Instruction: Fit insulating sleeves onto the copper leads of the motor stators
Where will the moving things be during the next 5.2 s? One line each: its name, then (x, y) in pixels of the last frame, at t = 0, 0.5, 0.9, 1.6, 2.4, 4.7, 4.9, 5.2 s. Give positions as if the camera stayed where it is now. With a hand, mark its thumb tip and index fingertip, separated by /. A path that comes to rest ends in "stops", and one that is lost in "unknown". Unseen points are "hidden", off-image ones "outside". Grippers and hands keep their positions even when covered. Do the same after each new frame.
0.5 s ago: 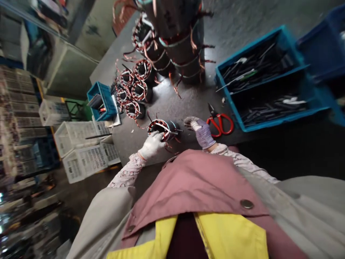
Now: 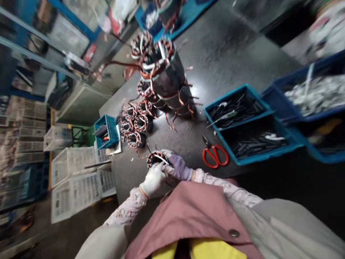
copper-wound motor stator: (157, 162) (156, 159) (136, 160) (132, 166) stops
copper-wound motor stator: (172, 155) (172, 155) (172, 155) (172, 156) (172, 156) (162, 157) (167, 158) (169, 157)
left hand: (165, 172)/(169, 167) (172, 168)/(173, 164) (138, 159)/(142, 156) (145, 167)/(147, 163) (175, 157)/(176, 154) (152, 157)/(153, 161) (166, 167)/(166, 165) (172, 166)/(173, 164)

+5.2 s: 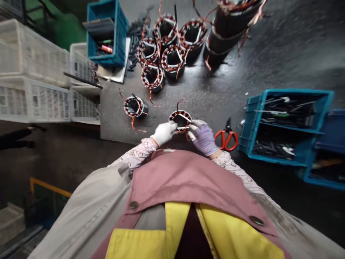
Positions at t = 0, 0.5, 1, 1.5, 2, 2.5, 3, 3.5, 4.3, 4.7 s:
copper-wound motor stator: (181, 122) (180, 120) (181, 122) (177, 124) (161, 120) (166, 120) (166, 120) (158, 118) stops
left hand: (176, 131)/(176, 129) (180, 129)/(179, 129) (179, 121)/(180, 120) (177, 121)/(180, 121) (172, 119)/(170, 121) (253, 153)/(226, 149) (206, 121)/(200, 119) (164, 123)/(156, 117) (156, 127)/(155, 121) (177, 139)/(178, 128)
right hand: (189, 133)/(186, 128) (179, 130)/(180, 123) (208, 116)/(201, 115) (183, 96)/(177, 103) (180, 120)/(179, 111) (231, 147)/(224, 145) unknown

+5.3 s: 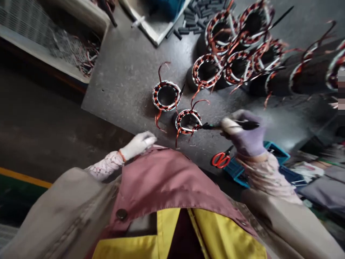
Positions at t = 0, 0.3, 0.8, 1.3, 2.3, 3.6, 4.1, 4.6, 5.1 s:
copper-wound motor stator: (167, 96) (167, 96) (167, 96) (167, 96) (167, 96) (164, 96) (160, 92) (154, 105) (113, 142)
short stack of stators: hidden hidden hidden hidden outside hidden hidden (239, 120) (239, 120)
thin black hand tool: (226, 127) (204, 118) (199, 120) (177, 95) (245, 182) hidden hidden hidden hidden
left hand: (159, 139)/(156, 142) (145, 128)/(143, 131) (143, 128)/(142, 131) (145, 127)/(145, 130) (236, 165)/(233, 154) (155, 111)/(154, 95) (161, 108)/(162, 96) (156, 100)/(156, 97) (90, 138)/(103, 132)
right hand: (219, 121)/(228, 126) (194, 120)/(198, 120) (190, 119)/(197, 120) (168, 98)/(177, 94) (242, 174)/(234, 174) unknown

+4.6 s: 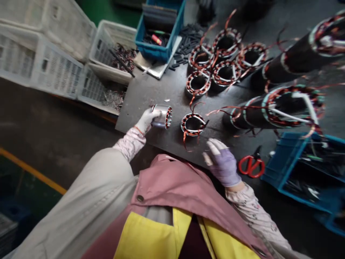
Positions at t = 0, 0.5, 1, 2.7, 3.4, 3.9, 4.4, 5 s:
copper-wound motor stator: (161, 117) (132, 148) (97, 138) (85, 112) (120, 97) hidden hidden hidden
copper-wound motor stator: (192, 125) (197, 124) (138, 139) (126, 90) (125, 89) hidden hidden hidden
left hand: (162, 113)/(163, 111) (118, 147)/(126, 142) (88, 138)/(99, 132) (81, 113)/(87, 117) (123, 103)/(124, 100) unknown
right hand: (206, 152)/(204, 142) (181, 131)/(191, 132) (141, 136)/(143, 130) (121, 93)/(124, 93) (141, 103)/(146, 104) (118, 94)/(124, 94) (132, 144)/(131, 150) (223, 177)/(222, 171)

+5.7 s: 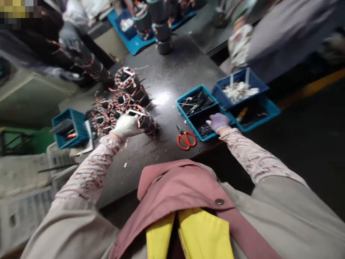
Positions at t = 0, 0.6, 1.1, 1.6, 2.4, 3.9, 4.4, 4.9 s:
short stack of stators: (141, 121) (144, 133) (145, 131) (145, 131) (142, 135) (144, 139) (144, 140) (145, 143)
black insulating sleeve: hidden (194, 124) (157, 123) (157, 123) hidden hidden hidden hidden
black insulating sleeve: hidden hidden hidden hidden hidden hidden (178, 129) (162, 132)
left hand: (144, 130)/(141, 118) (151, 140)/(144, 131) (155, 139)/(149, 129) (155, 138)/(153, 129) (152, 142)/(144, 133) (151, 147)/(147, 137) (151, 148)/(148, 139) (153, 149)/(150, 142)
right hand: (208, 123)/(212, 122) (190, 120)/(191, 121) (155, 123)/(161, 124) (154, 123)/(161, 121) (212, 129)/(210, 127) (199, 131)/(201, 130) (181, 128)/(181, 129) (161, 131)/(163, 131)

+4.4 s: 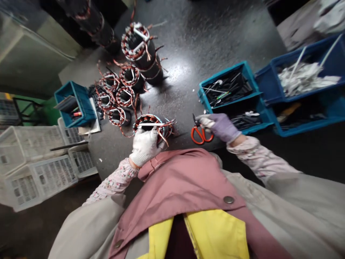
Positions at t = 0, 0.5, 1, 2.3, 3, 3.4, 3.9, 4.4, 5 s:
black insulating sleeve: (195, 120) (175, 123) (173, 123) hidden hidden hidden hidden hidden hidden
black insulating sleeve: hidden hidden hidden hidden (180, 128) (174, 128) (175, 128) (177, 131) (178, 134)
left hand: (161, 140)/(158, 128) (163, 141)/(160, 133) (164, 141)/(162, 134) (158, 139)/(154, 129) (160, 142)/(156, 137) (161, 144)/(157, 142) (159, 143)/(157, 140) (161, 142)/(158, 141) (162, 144)/(160, 141)
right hand: (200, 121)/(198, 120) (174, 121)/(176, 121) (175, 125)/(172, 124) (222, 127)/(223, 127) (177, 124)/(179, 125) (174, 124)/(175, 124) (173, 128)/(176, 128) (178, 128)/(180, 126) (179, 130)/(175, 129)

